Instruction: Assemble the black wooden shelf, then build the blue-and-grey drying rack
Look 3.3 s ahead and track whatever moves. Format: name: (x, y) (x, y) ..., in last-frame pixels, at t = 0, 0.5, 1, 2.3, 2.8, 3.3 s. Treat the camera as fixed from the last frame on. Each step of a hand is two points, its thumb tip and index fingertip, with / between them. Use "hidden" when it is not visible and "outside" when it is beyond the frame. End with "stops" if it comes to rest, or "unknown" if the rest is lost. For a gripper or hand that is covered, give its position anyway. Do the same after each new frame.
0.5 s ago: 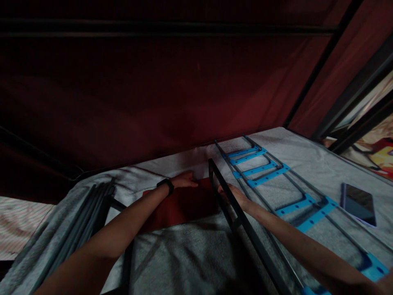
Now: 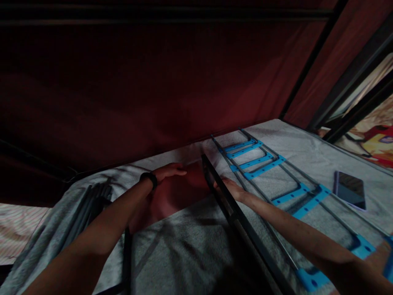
black metal side frame: (234, 218) (235, 223) (231, 228) stops

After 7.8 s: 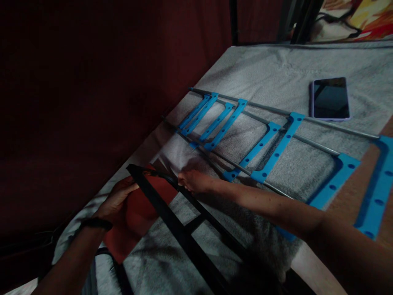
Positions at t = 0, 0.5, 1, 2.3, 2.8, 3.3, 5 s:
black metal side frame: (193, 225) (193, 223) (192, 224) (190, 225) (192, 224) (193, 220) (211, 221)

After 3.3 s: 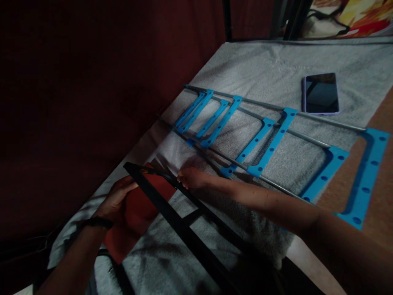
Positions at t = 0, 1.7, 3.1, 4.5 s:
red-brown wooden shelf board: (139, 211) (137, 214) (135, 214) (115, 238)
black metal side frame: (192, 217) (209, 217) (214, 202) (213, 206)
left hand: (144, 184)/(145, 176) (138, 184)/(140, 184) (136, 186)/(136, 184) (129, 199)/(125, 198)
right hand: (184, 182)/(179, 187) (181, 182)/(179, 182) (177, 183)/(182, 183) (176, 186)/(183, 188)

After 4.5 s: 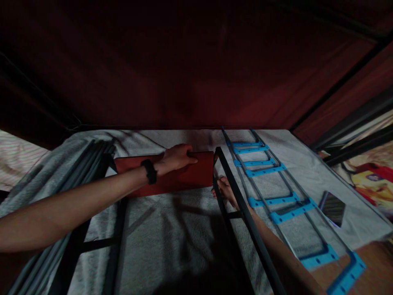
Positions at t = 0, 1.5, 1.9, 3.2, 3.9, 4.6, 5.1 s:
red-brown wooden shelf board: (166, 175) (160, 182) (160, 184) (173, 193) (175, 187) (178, 185) (178, 186)
black metal side frame: (97, 244) (97, 244) (97, 244) (97, 244) (131, 239) (145, 226) (143, 228)
left hand: (197, 161)/(191, 157) (199, 176)/(192, 174) (200, 180)/(195, 176) (156, 179)/(165, 168) (117, 206)/(116, 205) (126, 200)/(127, 197) (124, 205)/(124, 199)
right hand: (216, 179)/(217, 184) (218, 181)/(218, 185) (222, 173)/(221, 170) (217, 177)/(212, 172) (217, 180)/(217, 171) (218, 181)/(220, 170) (220, 181)/(221, 170)

